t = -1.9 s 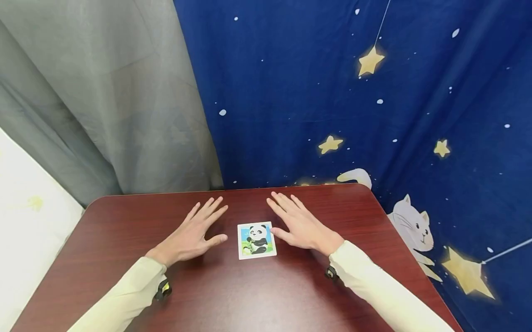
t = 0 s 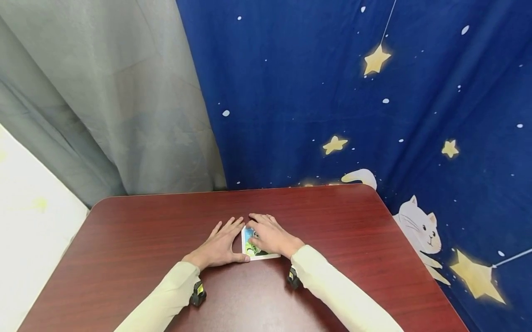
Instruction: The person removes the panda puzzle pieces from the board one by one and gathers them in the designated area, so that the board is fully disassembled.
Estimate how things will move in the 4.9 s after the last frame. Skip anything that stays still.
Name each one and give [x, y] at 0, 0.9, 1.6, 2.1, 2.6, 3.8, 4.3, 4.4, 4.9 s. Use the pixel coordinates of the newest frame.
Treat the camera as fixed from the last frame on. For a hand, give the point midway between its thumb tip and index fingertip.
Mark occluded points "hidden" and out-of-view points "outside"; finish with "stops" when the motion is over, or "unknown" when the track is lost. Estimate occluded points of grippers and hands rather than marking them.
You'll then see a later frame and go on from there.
light blue corner puzzle piece: [249, 233] [247, 234] [248, 233] [248, 233] [248, 232] [270, 224] [282, 222] [285, 222] [288, 223]
right hand: [243, 234] [240, 236] [240, 235] [241, 235] [240, 233] [260, 226] [276, 223] [278, 223] [281, 223]

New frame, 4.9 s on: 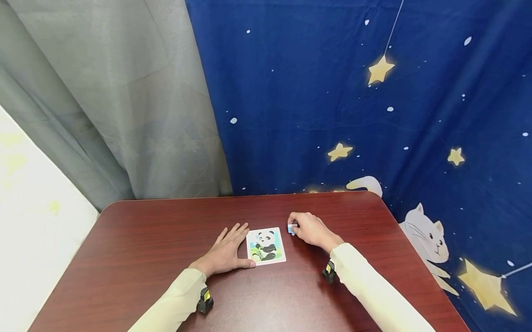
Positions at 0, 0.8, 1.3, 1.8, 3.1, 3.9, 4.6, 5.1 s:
right hand: [286, 229] [286, 228] [286, 228] [286, 228] [269, 232] [261, 237] stops

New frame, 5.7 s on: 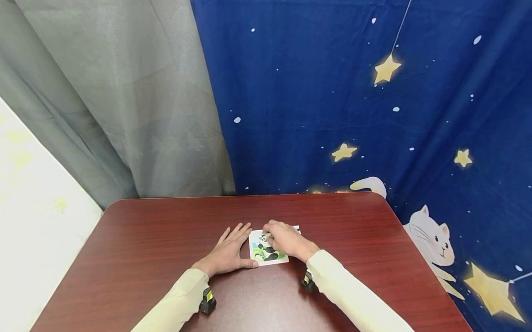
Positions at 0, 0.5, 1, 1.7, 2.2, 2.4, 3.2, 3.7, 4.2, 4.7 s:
white panda-face puzzle piece: [266, 236] [266, 236] [267, 234] [281, 232] [305, 227] [309, 227] stops
right hand: [261, 238] [261, 239] [261, 237] [273, 235] [298, 229] [303, 229] [303, 227] [302, 228] [302, 225] [281, 230]

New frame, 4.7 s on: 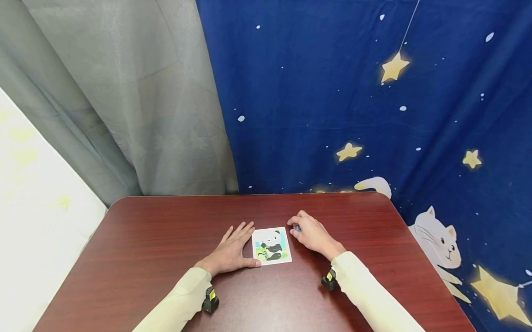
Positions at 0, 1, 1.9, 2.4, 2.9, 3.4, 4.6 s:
blue corner puzzle piece with panda ear: [279, 234] [281, 235] [280, 234] [279, 234] [280, 231] [294, 234] [329, 229]
right hand: [285, 229] [271, 236] [270, 238] [270, 237] [270, 234] [285, 233] [322, 227]

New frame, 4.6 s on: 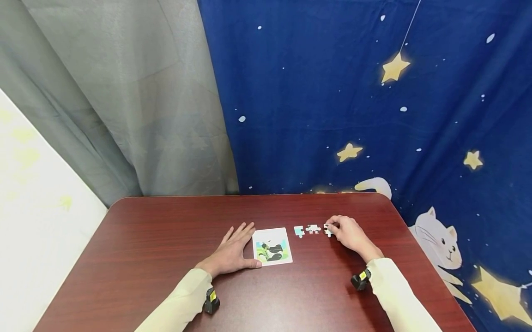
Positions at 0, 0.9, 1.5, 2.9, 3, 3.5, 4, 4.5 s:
right hand: [323, 227] [317, 222] [278, 234] [258, 248] stops

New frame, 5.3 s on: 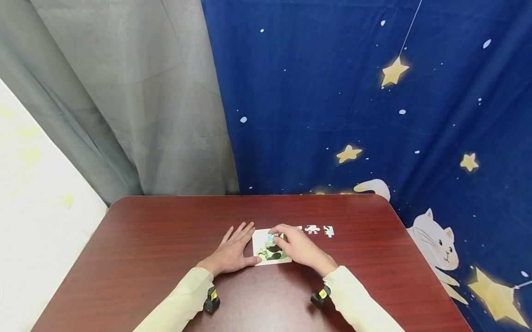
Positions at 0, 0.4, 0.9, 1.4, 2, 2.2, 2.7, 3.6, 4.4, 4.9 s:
blue and green edge puzzle piece: [271, 240] [287, 243] [301, 244] [301, 244] [300, 244] [299, 245] hidden hidden hidden hidden
right hand: [266, 238] [284, 243] [297, 244] [298, 244] [292, 240] [286, 239] [270, 240] [264, 245] stops

